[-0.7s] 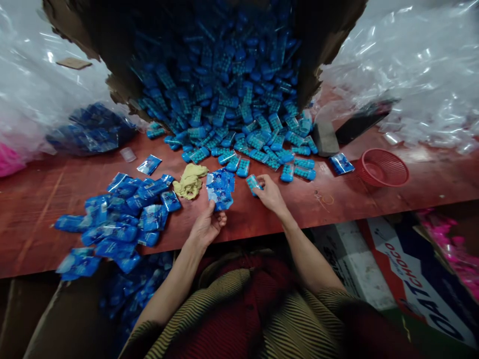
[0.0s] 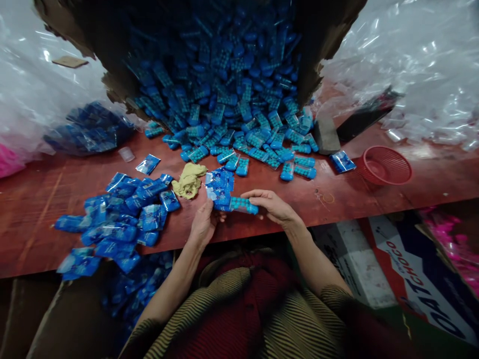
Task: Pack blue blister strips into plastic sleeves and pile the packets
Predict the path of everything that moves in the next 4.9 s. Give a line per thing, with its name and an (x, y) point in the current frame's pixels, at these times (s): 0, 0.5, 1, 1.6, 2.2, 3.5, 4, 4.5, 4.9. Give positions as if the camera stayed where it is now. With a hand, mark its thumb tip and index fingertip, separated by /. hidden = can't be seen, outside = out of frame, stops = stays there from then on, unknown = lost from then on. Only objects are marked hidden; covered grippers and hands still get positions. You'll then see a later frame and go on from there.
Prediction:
blue blister strip: (243, 205) (240, 206) (235, 210) (226, 210) (232, 210) hidden hidden hidden hidden
blue plastic sleeve: hidden hidden hidden hidden hidden (223, 189) (225, 200) (227, 198) (223, 206)
left hand: (215, 197)/(220, 199) (211, 196)/(216, 202) (215, 196)/(217, 199) (223, 199)/(222, 197) (228, 202)/(231, 194) (206, 202)/(208, 202) (218, 196)/(216, 199) (223, 197)/(219, 200) (219, 200)/(217, 200)
right hand: (247, 201)/(240, 198) (245, 204)/(240, 197) (241, 207)/(235, 201) (231, 216)/(228, 198) (238, 211)/(230, 190) (225, 196)/(225, 195) (221, 202)/(220, 195) (223, 200)/(225, 191) (225, 200)/(228, 201)

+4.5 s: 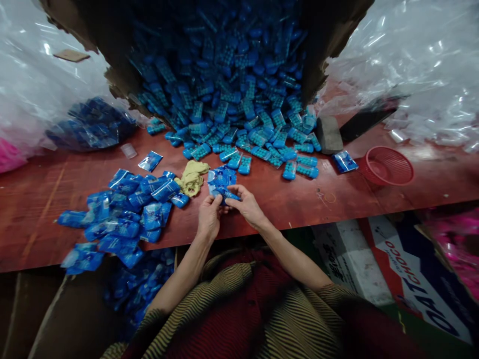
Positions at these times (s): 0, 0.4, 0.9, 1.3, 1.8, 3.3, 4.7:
blue blister strip: (245, 165) (245, 165) (245, 165) (245, 165) (245, 165) (254, 179) (242, 197)
left hand: (226, 195)/(222, 198) (222, 198)/(220, 198) (228, 197)/(225, 196) (231, 193)/(227, 193) (232, 191)/(232, 191) (217, 199)/(222, 204) (215, 192)/(221, 197)
right hand: (226, 199)/(228, 189) (228, 198)/(230, 199) (227, 195)/(229, 201) (231, 190)/(233, 198) (234, 186)/(237, 195) (259, 183)/(260, 179) (250, 202)/(249, 198)

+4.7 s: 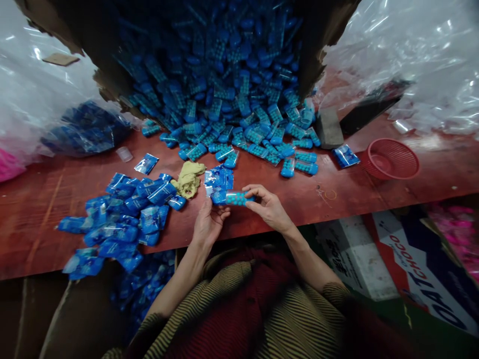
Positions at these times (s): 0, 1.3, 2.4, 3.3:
blue blister strip: (238, 198) (231, 205) (235, 213) hidden
blue plastic sleeve: (220, 197) (227, 202) (231, 208) hidden
left hand: (211, 194)/(218, 198) (225, 196)/(224, 197) (233, 206)/(238, 203) (163, 184)/(167, 179)
right hand: (246, 203)/(245, 199) (233, 213)/(231, 209) (234, 223)/(228, 192) (225, 208)/(220, 198)

